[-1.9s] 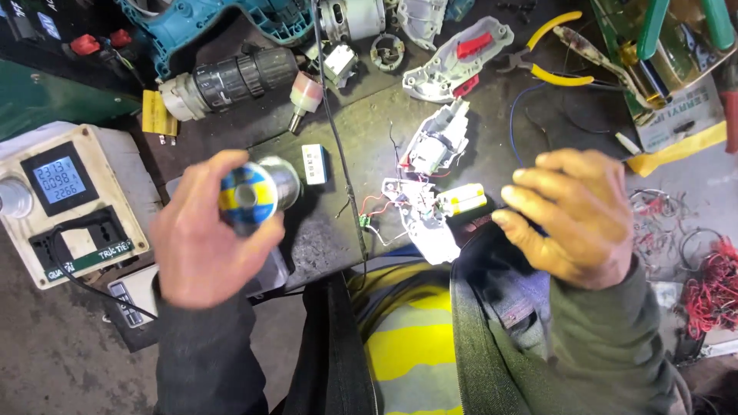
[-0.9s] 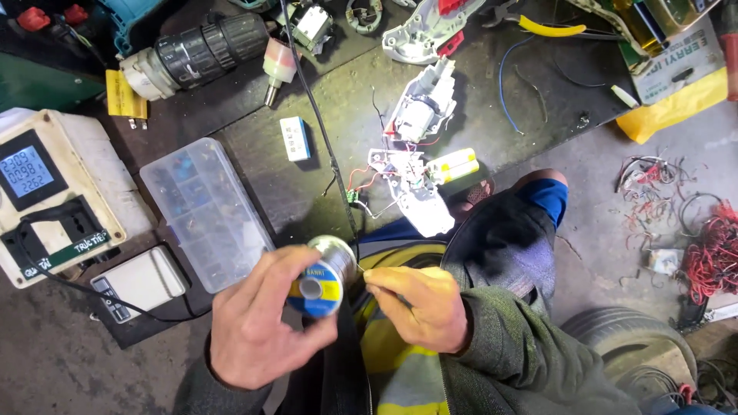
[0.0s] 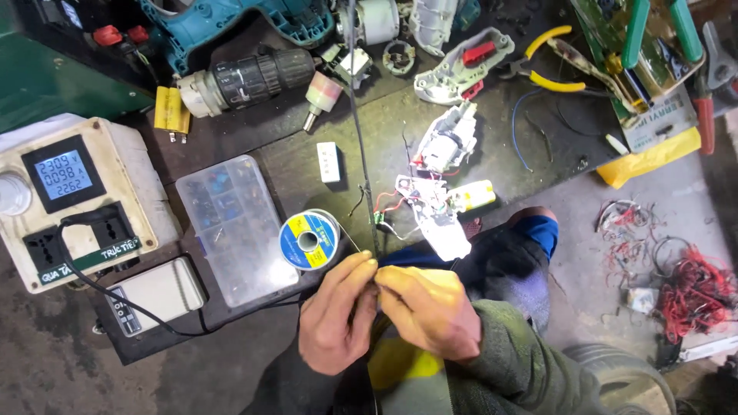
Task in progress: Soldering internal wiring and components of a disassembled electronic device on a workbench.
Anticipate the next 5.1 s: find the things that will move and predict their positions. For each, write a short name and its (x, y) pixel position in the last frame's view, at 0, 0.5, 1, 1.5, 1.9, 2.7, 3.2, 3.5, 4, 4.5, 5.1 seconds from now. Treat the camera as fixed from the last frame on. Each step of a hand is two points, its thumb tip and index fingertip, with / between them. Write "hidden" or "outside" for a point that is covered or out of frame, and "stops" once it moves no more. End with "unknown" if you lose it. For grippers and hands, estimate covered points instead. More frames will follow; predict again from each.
blue-handled soldering iron: hidden outside (516, 81) (640, 234) (584, 253) (581, 258) (573, 264) (561, 262) (539, 272) (527, 277) (547, 266)
left hand: (370, 289)/(370, 264) (367, 280)/(366, 271) (358, 277)/(360, 270) (389, 247)/(389, 241) (409, 244)/(412, 238) (410, 201)/(420, 198) (419, 212)/(423, 208) (411, 207)/(416, 206) (415, 209)/(423, 202) (418, 212)/(424, 204) (422, 205)/(433, 198)
right hand: (381, 286)/(379, 274) (438, 149)/(445, 143) (421, 71)/(436, 82) (708, 275)/(691, 272) (647, 293)/(612, 271) (618, 285)/(591, 273) (596, 297)/(572, 283) (585, 294)/(564, 282) (557, 309)/(548, 292) (537, 307)/(528, 302) (573, 301)/(558, 292)

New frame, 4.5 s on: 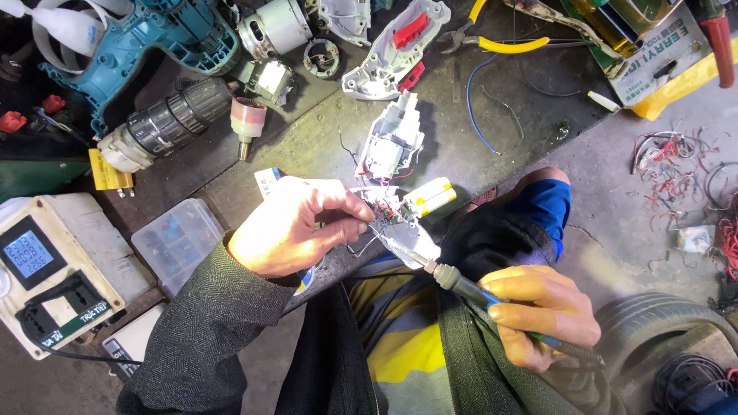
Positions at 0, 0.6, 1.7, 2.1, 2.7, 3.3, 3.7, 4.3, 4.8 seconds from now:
blue-handled soldering iron: (479, 296) (497, 284) (487, 276) (484, 292) (459, 300) (457, 297) stops
right hand: (508, 317)/(498, 312) (543, 311)/(532, 297) (529, 288)/(520, 284) (521, 322)/(519, 311) (484, 341)/(485, 331) (482, 339)/(484, 327) (483, 345)/(486, 329) (479, 342)/(481, 326) (477, 347)/(483, 325)

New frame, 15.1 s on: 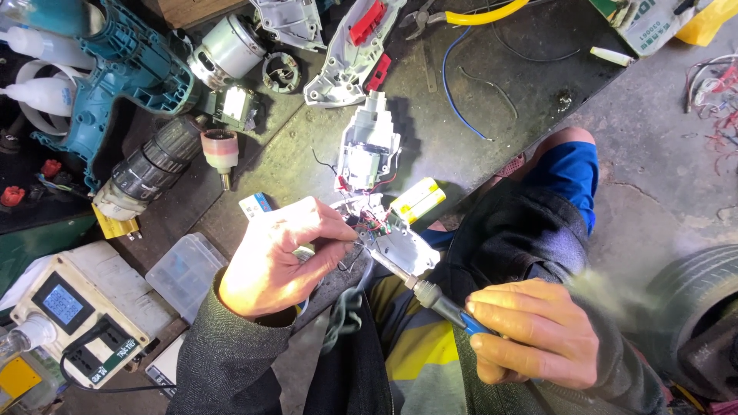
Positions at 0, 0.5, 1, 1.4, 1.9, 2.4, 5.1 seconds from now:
blue-handled soldering iron: (453, 315) (453, 314) (453, 314) (453, 315) (458, 323) (531, 319) hidden
thin white wire on small green circuit board: (348, 269) (348, 268) (349, 268) (350, 267) (350, 267) (347, 273) (322, 260)
left hand: (349, 242)/(354, 237) (346, 241)/(355, 236) (348, 241)/(355, 237) (347, 242)/(356, 237) (346, 242)/(355, 235) (316, 246)/(322, 222) (366, 276)/(357, 266)
right hand: (478, 365)/(479, 338) (477, 365)/(477, 336) (477, 363)/(479, 335) (475, 362)/(478, 336) (487, 377)/(487, 346) (567, 372)/(570, 349) outside

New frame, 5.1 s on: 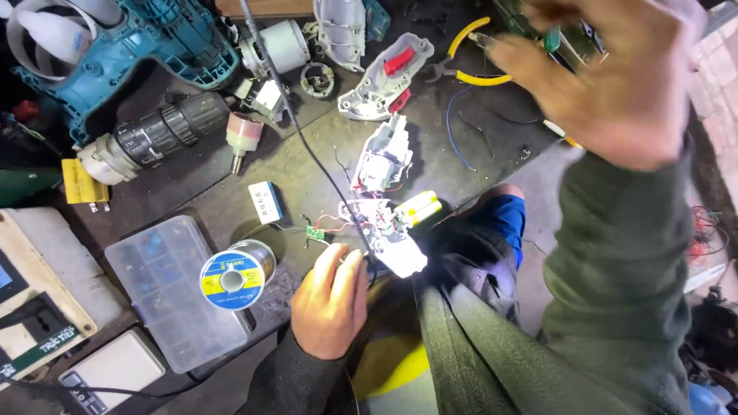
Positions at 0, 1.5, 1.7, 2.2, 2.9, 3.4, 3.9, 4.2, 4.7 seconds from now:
yellow-handled cutting pliers: (464, 62) (457, 44) (484, 10) (444, 219) (384, 251) (377, 252) (374, 253) (375, 254) (444, 231)
left hand: (362, 266)/(356, 254) (342, 261)/(342, 257) (339, 259)/(340, 257) (343, 262)/(345, 256) (346, 269)/(348, 265) (348, 266)/(348, 262) (346, 266)/(350, 266) stops
right hand: (497, 35)/(530, 15) (451, 61)/(477, 64) (505, 23)/(513, 29) (431, 236)/(454, 223) (392, 262)/(387, 240) (383, 253)/(382, 245) (387, 252)/(378, 240) (384, 255)/(380, 239) (432, 226)/(440, 207)

